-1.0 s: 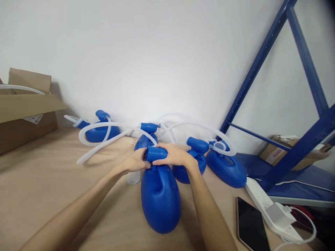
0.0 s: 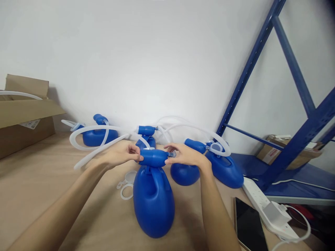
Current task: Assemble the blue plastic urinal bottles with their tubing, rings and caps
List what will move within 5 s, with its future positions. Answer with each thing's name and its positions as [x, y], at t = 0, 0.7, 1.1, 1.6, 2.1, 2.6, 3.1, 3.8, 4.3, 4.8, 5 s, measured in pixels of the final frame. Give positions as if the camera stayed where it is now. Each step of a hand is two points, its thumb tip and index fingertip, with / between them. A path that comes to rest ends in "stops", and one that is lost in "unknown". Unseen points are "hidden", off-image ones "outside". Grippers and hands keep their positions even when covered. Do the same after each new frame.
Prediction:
blue plastic urinal bottle: [154, 202] [146, 205] [149, 202] [149, 203] [149, 206] [149, 205] [149, 206] [149, 204] [152, 202] [161, 207] [161, 206]
blue funnel receiver with clip: [154, 158] [145, 160] [147, 159] [146, 158] [147, 159] [147, 159] [147, 159] [147, 158] [149, 158] [156, 161] [155, 161]
translucent corrugated tube: [105, 128] [91, 127] [91, 127] [90, 127] [92, 126] [93, 126] [92, 128] [92, 127] [94, 126] [97, 132] [97, 132]
right hand: [163, 163]/[161, 150] [158, 160]/[152, 152] [162, 153]/[154, 152] [158, 158]/[153, 146] [160, 159]/[155, 152] [159, 156]/[159, 153] [158, 158]/[155, 152] [160, 155]/[157, 150] [162, 157]/[159, 150] [167, 156]/[165, 152] [165, 158]/[166, 153]

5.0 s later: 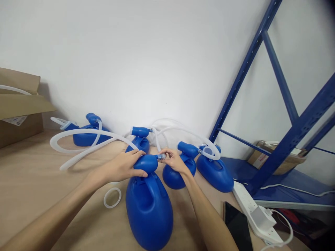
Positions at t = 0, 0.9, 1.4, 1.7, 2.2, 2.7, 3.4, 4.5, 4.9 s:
blue plastic urinal bottle: [149, 211] [149, 212] [149, 219] [153, 217] [154, 219] [162, 207] stops
blue funnel receiver with clip: [146, 163] [145, 164] [135, 180] [144, 178] [156, 184] [161, 179] [159, 180] [158, 181] [153, 182]
translucent corrugated tube: [86, 131] [84, 131] [66, 137] [63, 139] [67, 147] [71, 147] [66, 154] [28, 190] [28, 190]
left hand: [149, 172]/[146, 157] [148, 176]/[145, 157] [134, 158]/[138, 155] [137, 171]/[140, 165] [144, 174]/[147, 171] [150, 172]/[152, 167] [142, 167]/[134, 167] [113, 161]/[115, 155] [145, 169]/[136, 167]
right hand: [156, 160]/[158, 156] [158, 161]/[157, 154] [136, 169]/[137, 164] [147, 163]/[143, 162] [158, 167]/[150, 168] [163, 161]/[156, 164] [161, 164]/[155, 162] [160, 177]/[155, 163] [149, 211]/[151, 164]

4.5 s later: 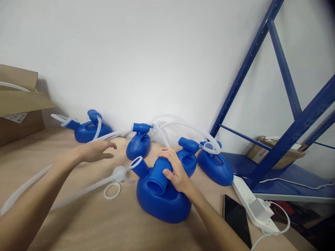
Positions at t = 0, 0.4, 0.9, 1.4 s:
blue funnel receiver with clip: [160, 175] [155, 176] [155, 180] [153, 177]
white plastic ring: [136, 162] [138, 160] [135, 157] [112, 174]
left hand: [115, 157]/[117, 151] [147, 164]/[138, 162] [140, 152]/[134, 154] [122, 163]/[122, 162]
right hand: [162, 172]/[156, 158] [152, 203]/[153, 159] [152, 206]/[151, 163] [150, 192]/[149, 161]

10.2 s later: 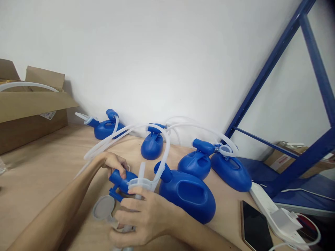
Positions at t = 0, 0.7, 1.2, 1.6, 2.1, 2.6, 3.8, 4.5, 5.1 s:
blue plastic urinal bottle: [187, 197] [187, 197] [187, 197] [187, 197] [187, 197] [189, 204] [172, 155] [172, 152] [177, 148]
blue funnel receiver with clip: [123, 181] [106, 164] [95, 153] [99, 152] [138, 145] [185, 166] [184, 132] [179, 132] [179, 133]
translucent corrugated tube: [165, 155] [150, 169] [150, 163] [148, 162] [131, 194] stops
right hand: [117, 226]/[115, 231] outside/[57, 248] [92, 232]/[84, 235] [114, 225]/[98, 206] [174, 187]/[171, 159] [188, 187]/[191, 174] [179, 144]/[181, 140] [169, 144]/[169, 140] [151, 145]/[153, 137]

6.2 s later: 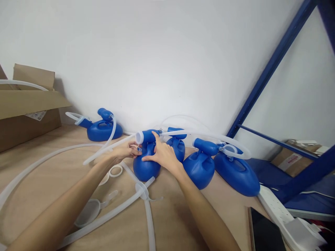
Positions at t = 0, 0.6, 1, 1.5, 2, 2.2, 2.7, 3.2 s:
translucent plastic cap: [139, 137] [139, 140] [134, 142] [110, 196] stops
white plastic ring: hidden hidden [140, 139] [140, 139] [141, 140] [137, 141] [128, 165] [128, 165]
left hand: [142, 154]/[142, 146] [145, 143]/[144, 134] [140, 147]/[131, 145] [137, 155]/[136, 149] [141, 147]/[138, 148] [136, 148]/[131, 150] [134, 158]/[129, 148] [137, 142]/[132, 135]
right hand: [143, 156]/[152, 133] [143, 146]/[144, 131] [143, 143]/[144, 130] [144, 143]/[144, 130] [143, 144]/[142, 131] [143, 145]/[141, 131] [140, 144]/[146, 127] [156, 132]/[154, 125]

